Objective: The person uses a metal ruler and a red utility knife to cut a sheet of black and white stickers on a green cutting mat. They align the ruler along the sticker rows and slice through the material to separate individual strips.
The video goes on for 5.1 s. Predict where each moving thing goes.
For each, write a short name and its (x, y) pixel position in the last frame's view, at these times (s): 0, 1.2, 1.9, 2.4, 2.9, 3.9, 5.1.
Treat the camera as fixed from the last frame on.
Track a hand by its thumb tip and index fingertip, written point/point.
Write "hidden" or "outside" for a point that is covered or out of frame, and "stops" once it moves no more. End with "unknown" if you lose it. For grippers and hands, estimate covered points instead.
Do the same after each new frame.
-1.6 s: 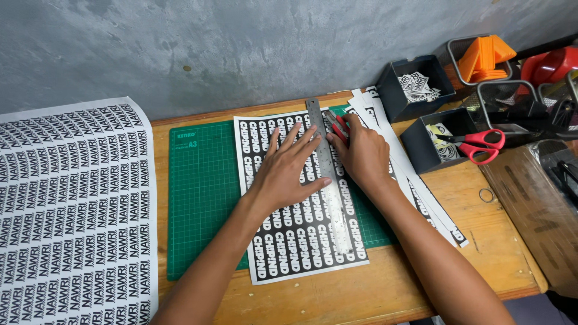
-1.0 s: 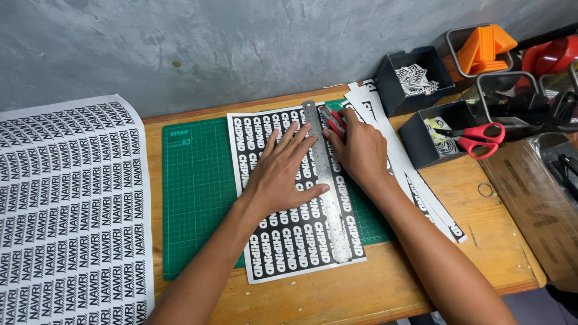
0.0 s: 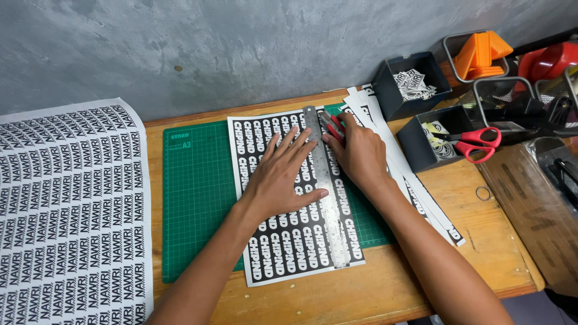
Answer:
right hand: (326, 137)/(340, 119) (330, 138)/(339, 119) (325, 157)/(335, 120) (326, 159)/(335, 120) (328, 160)/(336, 121) (325, 161)/(334, 118) (330, 159)/(335, 120)

